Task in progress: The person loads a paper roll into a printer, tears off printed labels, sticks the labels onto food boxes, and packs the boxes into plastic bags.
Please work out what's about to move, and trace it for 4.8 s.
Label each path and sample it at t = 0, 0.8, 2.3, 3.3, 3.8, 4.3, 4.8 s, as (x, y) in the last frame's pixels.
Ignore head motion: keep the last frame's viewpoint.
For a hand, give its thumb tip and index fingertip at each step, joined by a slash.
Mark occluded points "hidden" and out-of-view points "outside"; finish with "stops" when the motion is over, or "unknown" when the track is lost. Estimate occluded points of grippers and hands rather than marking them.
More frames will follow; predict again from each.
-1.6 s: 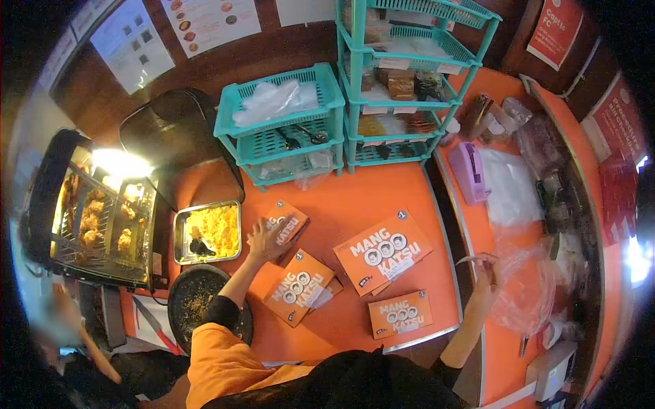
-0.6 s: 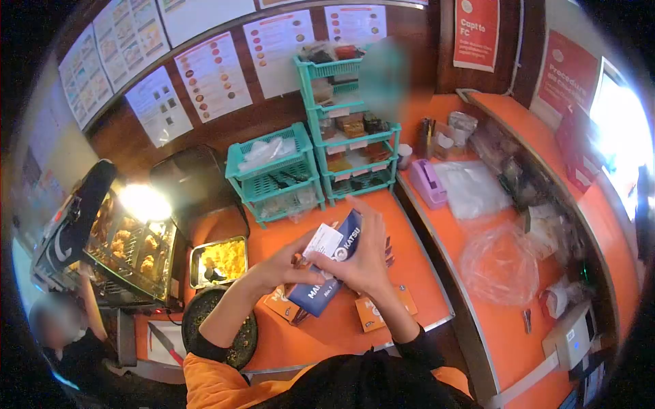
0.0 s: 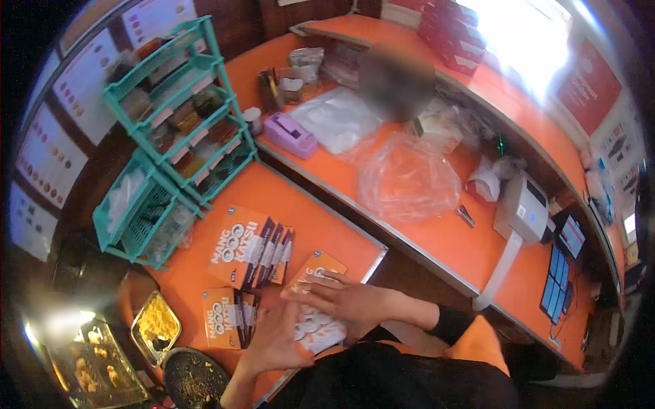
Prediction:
orange Mang Katsu food box: (319, 323) (413, 149) (418, 161) (418, 161) hidden hidden hidden
orange Mang Katsu food box: (237, 245) (237, 245) (320, 189) (395, 177) stops
orange Mang Katsu food box: hidden hidden (254, 227) (242, 249) (406, 156) (427, 159) (433, 159)
orange Mang Katsu food box: hidden hidden hidden hidden (259, 247) (265, 240) (383, 201)
clear plastic carrier bag: (408, 182) (392, 181) (410, 181) (406, 182) (404, 175) (416, 171) (416, 171)
left hand: (310, 350)/(301, 304) (362, 194)/(351, 167) (374, 213)/(360, 187) (383, 219)/(363, 186) (383, 199)/(365, 165) (294, 253)/(266, 209) (373, 227)/(380, 173)
right hand: (338, 332)/(300, 291) (399, 180)/(411, 149) (337, 220)/(318, 170) (265, 245)/(225, 230) (396, 186)/(413, 148) (419, 176)/(438, 144) (397, 222)/(387, 167)

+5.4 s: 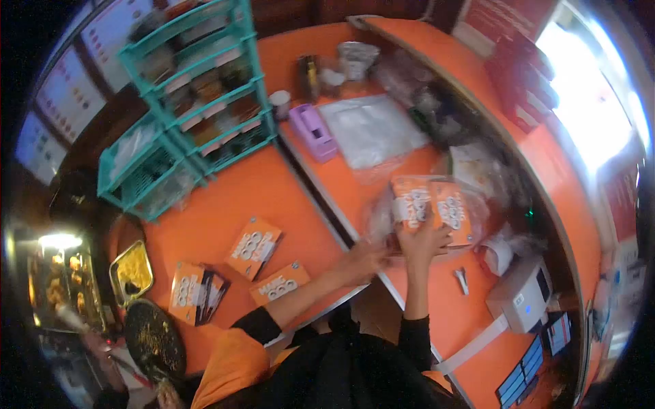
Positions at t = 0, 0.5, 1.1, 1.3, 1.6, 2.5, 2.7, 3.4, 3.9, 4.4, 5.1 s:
orange Mang Katsu food box: (411, 203) (415, 217) (415, 217) (415, 217) (415, 217) hidden hidden hidden hidden hidden hidden
orange Mang Katsu food box: (253, 247) (258, 240) (474, 229) (461, 196) (464, 198) (490, 198) (490, 198) hidden hidden hidden hidden
orange Mang Katsu food box: hidden hidden (257, 243) (257, 243) (257, 243) (467, 257) (460, 224) (416, 195) (416, 195) hidden hidden
orange Mang Katsu food box: (186, 292) (186, 292) (186, 292) (186, 292) (186, 292) (186, 292) (186, 292) (183, 292) (225, 277) (473, 183) (475, 191)
clear plastic carrier bag: (425, 217) (425, 221) (424, 235) (433, 217) (445, 208) (484, 207) (433, 212) stops
white paper receipt: hidden hidden hidden hidden hidden hidden hidden hidden (179, 301) (376, 292) (454, 294)
left hand: (377, 272)/(393, 259) (265, 258)/(245, 221) (427, 199)/(443, 189) (431, 174)/(460, 161) (416, 161)/(440, 128) (399, 250)/(447, 194) (376, 236)/(404, 203) (203, 323)/(161, 297) (174, 308)/(176, 303) (363, 293)/(379, 272) (443, 299)/(453, 273)
right hand: (401, 229)/(429, 206) (302, 293)/(270, 279) (451, 255)/(483, 221) (439, 212)/(473, 188) (445, 219)/(478, 186) (455, 308)/(495, 241) (458, 261)/(485, 215) (209, 280)/(177, 266) (241, 312)/(214, 256) (462, 207)/(491, 175) (465, 292)/(474, 284)

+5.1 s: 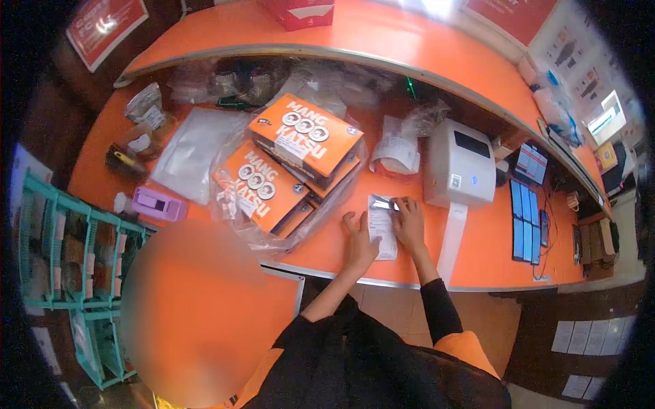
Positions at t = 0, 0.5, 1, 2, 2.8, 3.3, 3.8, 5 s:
white stack of disposable plastic gloves: (84, 336) (84, 336) (84, 336) (117, 371) (172, 384) stops
small bunch of clear plastic gloves: hidden hidden hidden hidden hidden (115, 407) (93, 368) (105, 368)
left hand: (375, 241)/(363, 212) (377, 261)/(369, 220) (272, 309)/(263, 300) (112, 408)/(108, 395) outside stops
right hand: (393, 216)/(395, 203) (384, 238)/(404, 204) (182, 364)/(199, 356) (94, 403)/(87, 395) (134, 403)/(127, 396) (136, 406)/(128, 401) (98, 366)/(93, 362) (104, 361)/(102, 358)

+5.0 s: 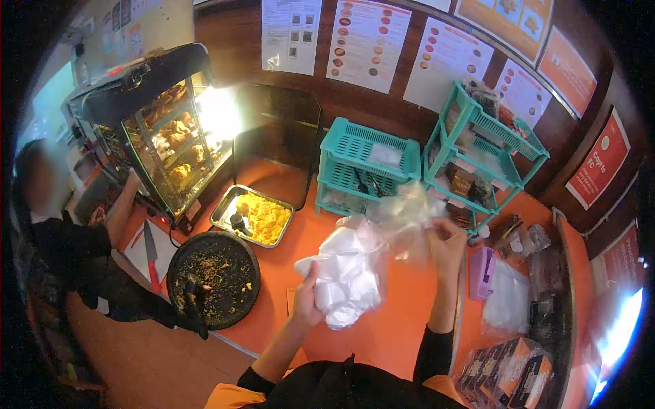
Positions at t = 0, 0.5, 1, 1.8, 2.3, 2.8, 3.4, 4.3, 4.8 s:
orange Mang Katsu food box: (292, 302) (292, 302) (292, 302) (292, 302) (292, 302) (292, 302) (292, 302) (332, 304) (510, 361)
white stack of disposable plastic gloves: (346, 276) (340, 280) (347, 272) (334, 270) (322, 271) (317, 268) (364, 136) (393, 163) (393, 163)
small bunch of clear plastic gloves: (409, 217) (393, 232) (365, 228) (355, 221) (363, 229) (351, 231) (446, 291) (532, 359) (529, 371)
left hand: (313, 262)/(337, 258) (311, 263)/(334, 260) (317, 258)/(343, 255) (301, 256)/(329, 254) (290, 255)/(313, 250) (287, 256)/(310, 250) (349, 133)/(347, 131) (320, 326)/(337, 294) (479, 366)/(524, 341)
right hand: (427, 227)/(425, 224) (419, 240)/(415, 233) (366, 258)/(369, 244) (359, 252)/(364, 239) (375, 235)/(373, 224) (352, 243)/(356, 232) (457, 307)/(464, 303) (509, 382)/(518, 374) (513, 385)/(527, 380)

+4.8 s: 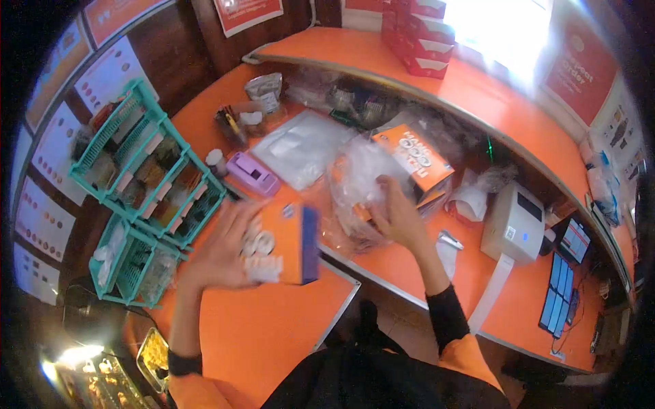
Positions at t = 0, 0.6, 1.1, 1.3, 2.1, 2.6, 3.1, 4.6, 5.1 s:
orange Mang Katsu food box: (413, 156) (413, 156) (413, 156) (413, 156) (413, 156) (413, 156) (413, 156) (263, 265) (211, 320)
orange Mang Katsu food box: (274, 243) (399, 204) (390, 181) (389, 180) (381, 173) (381, 173) (381, 173) (210, 318) (191, 345)
clear plastic carrier bag: (381, 194) (397, 183) (383, 197) (393, 190) (382, 188) (387, 179) (388, 178) (264, 261) (224, 305)
left hand: (269, 279)/(266, 207) (363, 221)/(421, 188) (357, 192)/(410, 168) (355, 200)/(403, 172) (316, 215)/(325, 196) (324, 171)/(325, 167) (322, 102)/(337, 88) (115, 229)/(155, 248) (149, 313)/(156, 308)
right hand: (369, 207)/(380, 180) (365, 247)/(371, 215) (377, 256)/(377, 243) (392, 250)/(390, 236) (458, 161)/(453, 150) (449, 120)/(449, 131) (403, 133)/(390, 132) (253, 122)/(292, 148) (184, 243)/(202, 247)

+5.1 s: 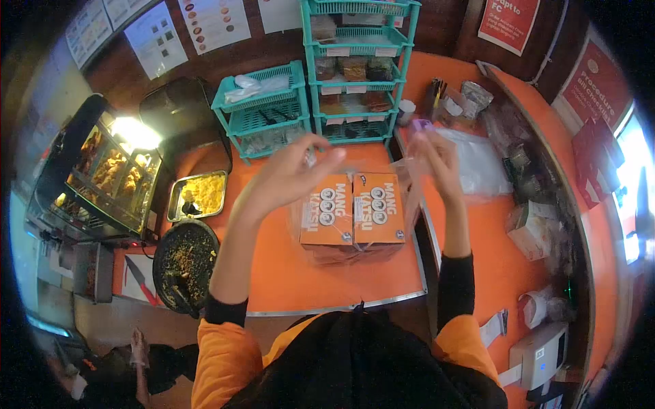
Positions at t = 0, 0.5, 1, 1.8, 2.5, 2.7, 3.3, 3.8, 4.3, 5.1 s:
orange Mang Katsu food box: (327, 210) (332, 208) (335, 214) (328, 223) stops
clear plastic carrier bag: (354, 210) (354, 210) (352, 210) (369, 192) (355, 192) (352, 192) (351, 194) (348, 186) (345, 184) (342, 186)
left hand: (332, 149)/(323, 153) (310, 192)/(315, 189) (306, 193)/(311, 191) (360, 188)/(358, 173) (355, 176)/(351, 165) (347, 171)/(345, 171) (340, 173)/(347, 181) (345, 182)/(343, 177) (340, 188)/(335, 184) (349, 204)/(348, 195)
right hand: (420, 138)/(418, 154) (405, 190)/(395, 183) (408, 179)/(398, 175) (396, 172)/(391, 168) (357, 159)/(356, 161) (364, 183)/(363, 181) (354, 206)/(356, 202) (353, 182)/(348, 164) (360, 195)/(352, 180) (355, 176)/(350, 171)

